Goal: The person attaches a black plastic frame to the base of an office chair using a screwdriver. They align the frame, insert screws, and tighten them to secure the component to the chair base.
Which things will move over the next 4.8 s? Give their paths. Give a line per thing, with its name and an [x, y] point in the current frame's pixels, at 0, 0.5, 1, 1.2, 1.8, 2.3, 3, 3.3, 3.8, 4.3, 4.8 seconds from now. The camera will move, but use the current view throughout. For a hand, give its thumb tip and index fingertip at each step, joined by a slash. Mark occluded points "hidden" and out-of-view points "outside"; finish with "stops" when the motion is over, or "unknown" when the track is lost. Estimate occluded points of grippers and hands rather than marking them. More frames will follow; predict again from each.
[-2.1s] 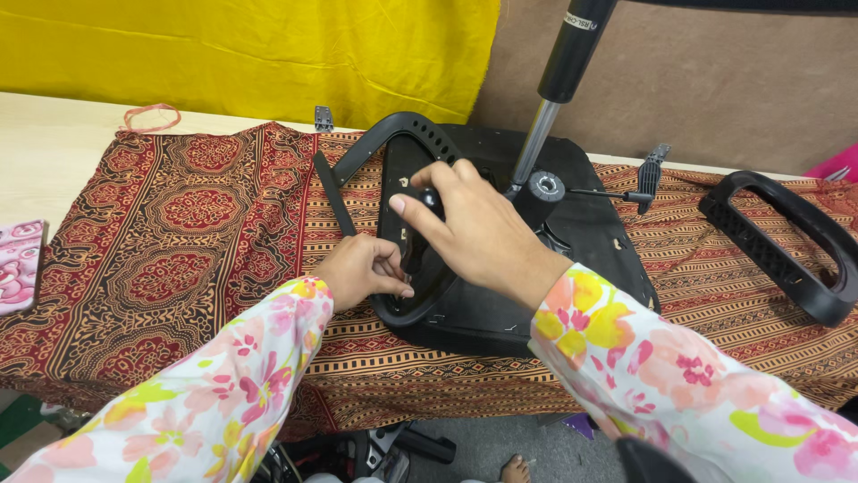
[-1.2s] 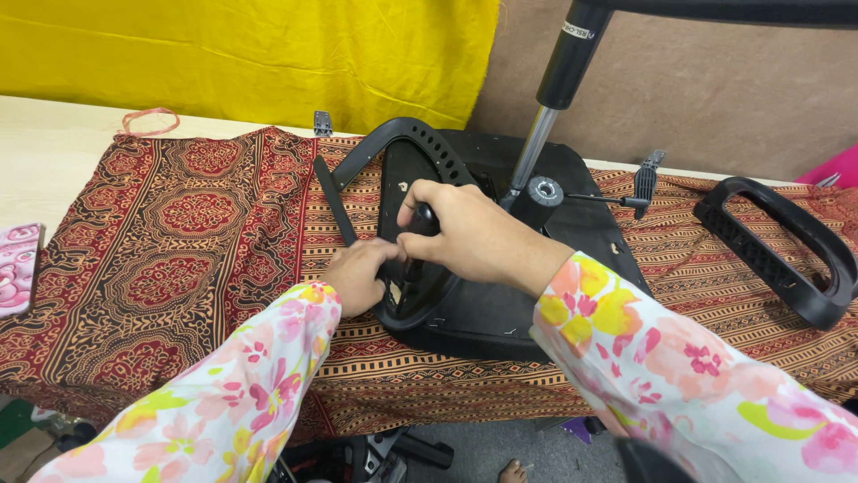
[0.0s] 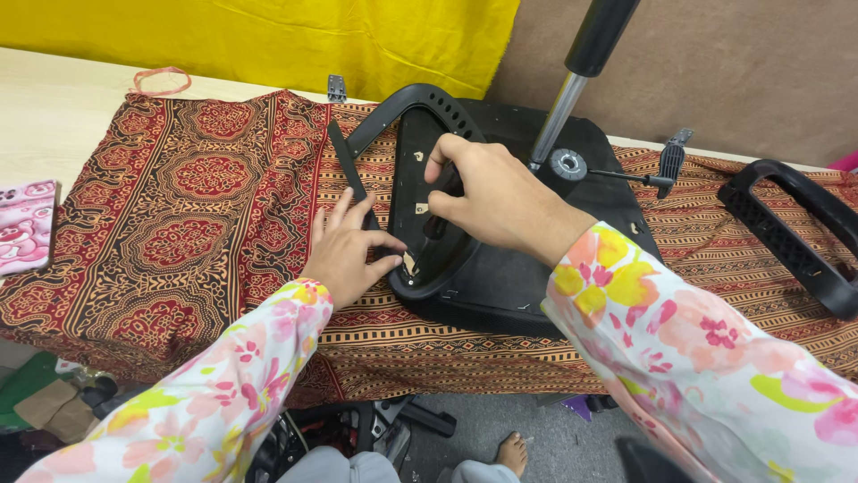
black-handled screwdriver: [437, 215] [433, 216] [429, 218] [428, 215] [420, 216] [407, 212] [410, 217] [412, 222] [415, 223] [417, 220] [421, 215]
left hand: [397, 265]/[400, 249] [415, 268]/[416, 265] [414, 269]/[417, 265] [411, 272]/[415, 268] [411, 275]/[416, 267] [412, 280]/[407, 269] [417, 279]/[406, 267] [418, 282]/[407, 269] stops
right hand: [432, 199]/[437, 174] [425, 204]/[428, 177] [419, 206]/[422, 179] [407, 210]/[418, 175] [401, 215]/[408, 193] [375, 213]/[396, 189] [382, 225]/[385, 197] [400, 214]/[407, 190] [398, 202]/[426, 177] [402, 242]/[391, 206] [426, 232]/[404, 205]

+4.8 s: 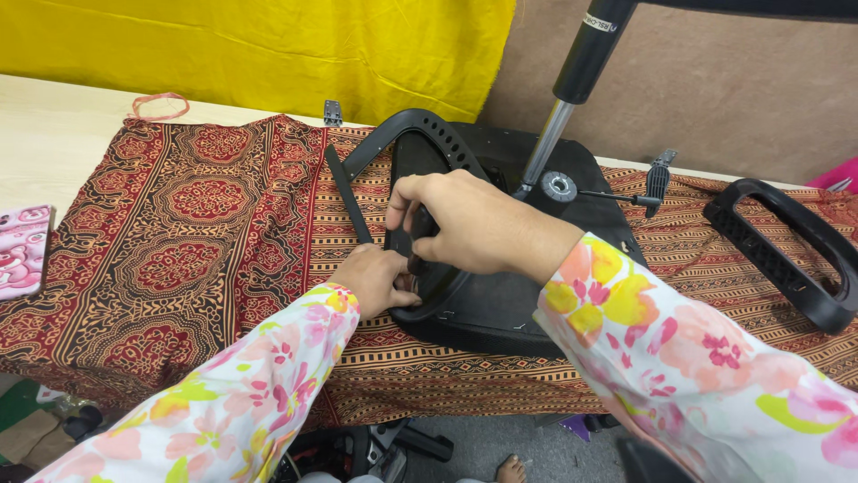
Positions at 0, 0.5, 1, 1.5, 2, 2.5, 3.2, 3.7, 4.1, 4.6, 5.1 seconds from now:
black-handled screwdriver: [420, 235] [421, 240] [428, 235] [434, 235] [438, 225] [436, 226] [441, 226] [439, 231] [431, 232] [432, 224] [433, 221]
left hand: [416, 303]/[405, 287] [418, 303]/[416, 288] [429, 292]/[432, 278] [432, 290]/[412, 279] [433, 288]/[411, 281] [430, 292]/[414, 282] [430, 292]/[412, 283] [428, 296]/[414, 286] [427, 299]/[410, 287] stops
right hand: [425, 251]/[403, 225] [415, 238]/[416, 225] [405, 251]/[415, 223] [439, 252]/[431, 228] [426, 224]/[434, 209] [422, 208]/[454, 196] [434, 215]/[457, 203] [424, 223]/[441, 197] [431, 249]/[417, 227] [434, 235]/[426, 214] [421, 220]/[431, 195]

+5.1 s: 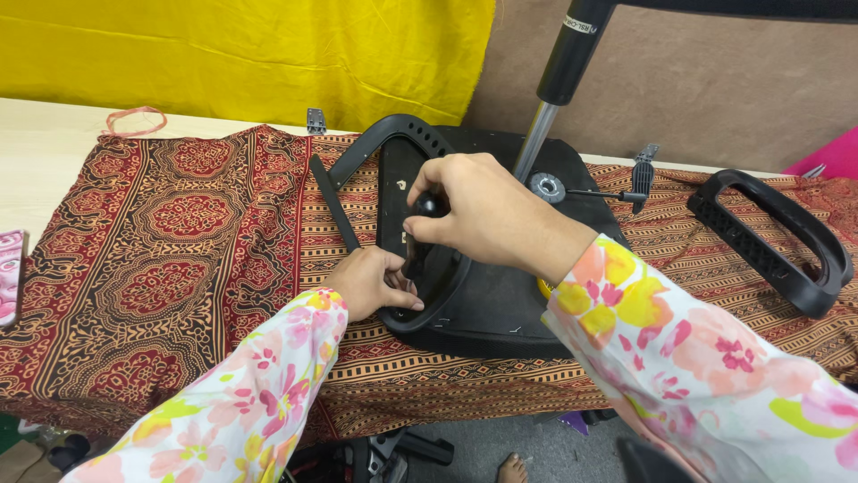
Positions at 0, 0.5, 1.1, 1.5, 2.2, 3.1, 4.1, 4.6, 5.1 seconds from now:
black-handled screwdriver: [421, 229] [416, 229] [417, 227] [417, 235] [430, 239] [409, 246] [397, 251] [401, 246] [402, 237]
left hand: [416, 309]/[398, 298] [413, 305]/[401, 295] [412, 304]/[403, 294] [411, 309]/[401, 299] [406, 309]/[400, 299] [406, 315]/[396, 273] [397, 339]/[382, 264] [406, 342]/[389, 277] [429, 340]/[394, 255]
right hand: [409, 229]/[417, 203] [404, 217]/[426, 191] [405, 211]/[428, 193] [388, 234]/[407, 217] [410, 236]/[404, 219] [397, 238]/[407, 220] [366, 239]/[396, 218] [395, 244]/[396, 230] [389, 247]/[393, 210]

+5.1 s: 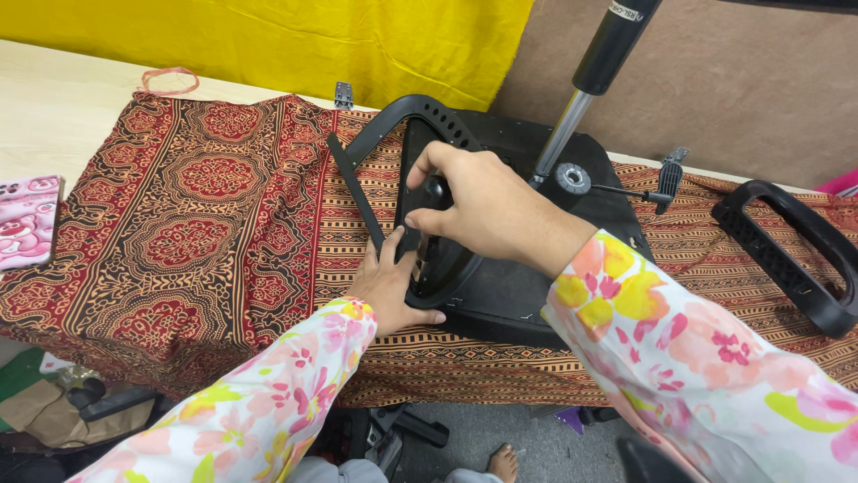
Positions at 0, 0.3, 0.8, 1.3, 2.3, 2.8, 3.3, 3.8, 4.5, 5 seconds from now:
black plastic armrest frame: [446, 123] [451, 124] [458, 132] stops
black-handled screwdriver: [430, 215] [430, 223] stops
left hand: [442, 322]/[415, 235] [421, 318]/[417, 266] [448, 299]/[422, 268] [433, 289]/[420, 279] [449, 305]/[429, 279] [450, 303]/[430, 269] [450, 305]/[417, 278] [449, 304]/[417, 281] stops
right hand: [417, 223]/[423, 186] [408, 224]/[423, 193] [411, 249]/[423, 201] [421, 242]/[421, 199] [410, 250]/[403, 215] [416, 241]/[411, 209] [418, 228]/[433, 207] [407, 235]/[433, 211] [422, 233]/[433, 216] [411, 229]/[431, 199]

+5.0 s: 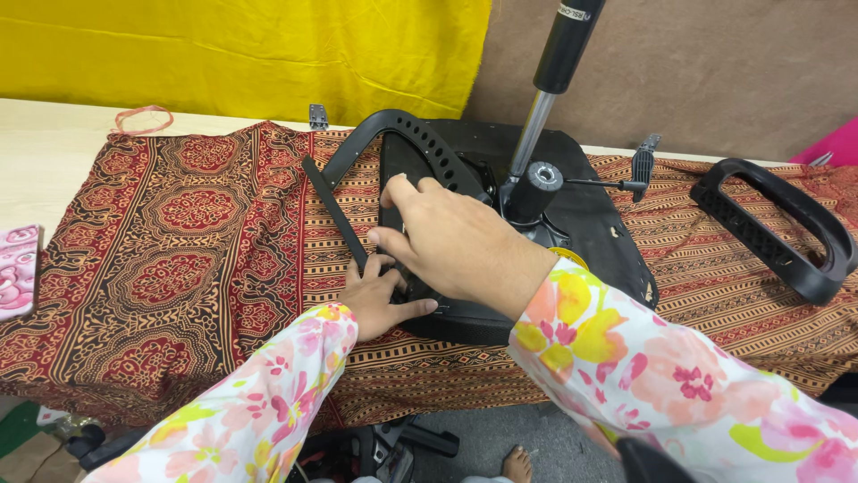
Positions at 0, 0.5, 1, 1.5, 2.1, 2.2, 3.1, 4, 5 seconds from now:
black plastic armrest frame: [428, 144] [425, 143] [423, 142] [423, 142] [423, 142] [424, 141] [440, 152] [435, 161] [435, 161]
black-handled screwdriver: [398, 236] [400, 238] [398, 234] [400, 232] [398, 235] [400, 234] [421, 250] [474, 233] [498, 234]
left hand: [433, 310]/[404, 295] [437, 307]/[403, 282] [435, 307]/[409, 276] [435, 308]/[402, 291] [438, 307]/[412, 258] [436, 307]/[403, 284] [385, 247]/[390, 262] [437, 267]/[383, 278] [449, 272]/[458, 267]
right hand: [384, 238]/[400, 207] [377, 257]/[385, 212] [384, 251]/[372, 218] [402, 241]/[376, 209] [378, 248]/[373, 218] [371, 240]/[388, 213] [412, 260]/[411, 226] [457, 237]/[461, 220] [492, 236]/[486, 194]

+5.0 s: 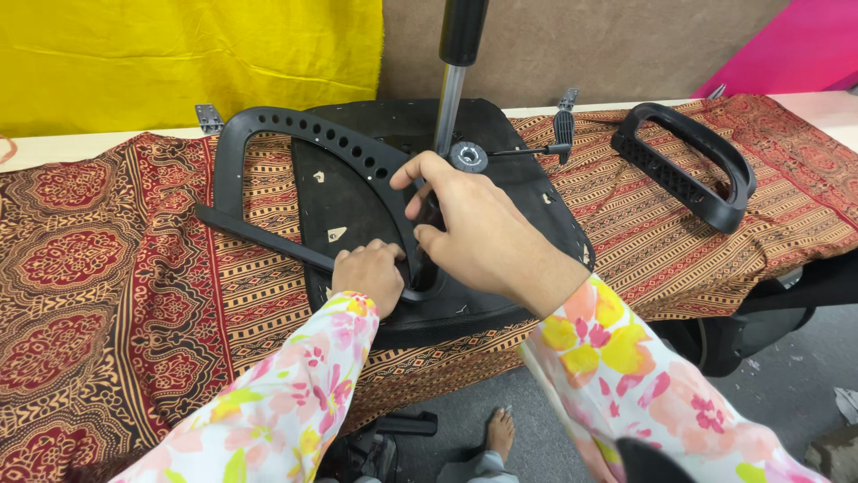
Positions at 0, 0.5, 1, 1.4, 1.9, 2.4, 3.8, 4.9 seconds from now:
black-handled screwdriver: [428, 231] [425, 218] [424, 219] [413, 219] [418, 205] [413, 214] [463, 201] [456, 202]
right hand: [422, 234]/[407, 188] [411, 217]/[407, 187] [412, 192]/[419, 190] [379, 208]/[402, 184] [398, 209]/[405, 171] [385, 188]/[381, 176] [461, 192]/[464, 169] [442, 198]/[452, 172]

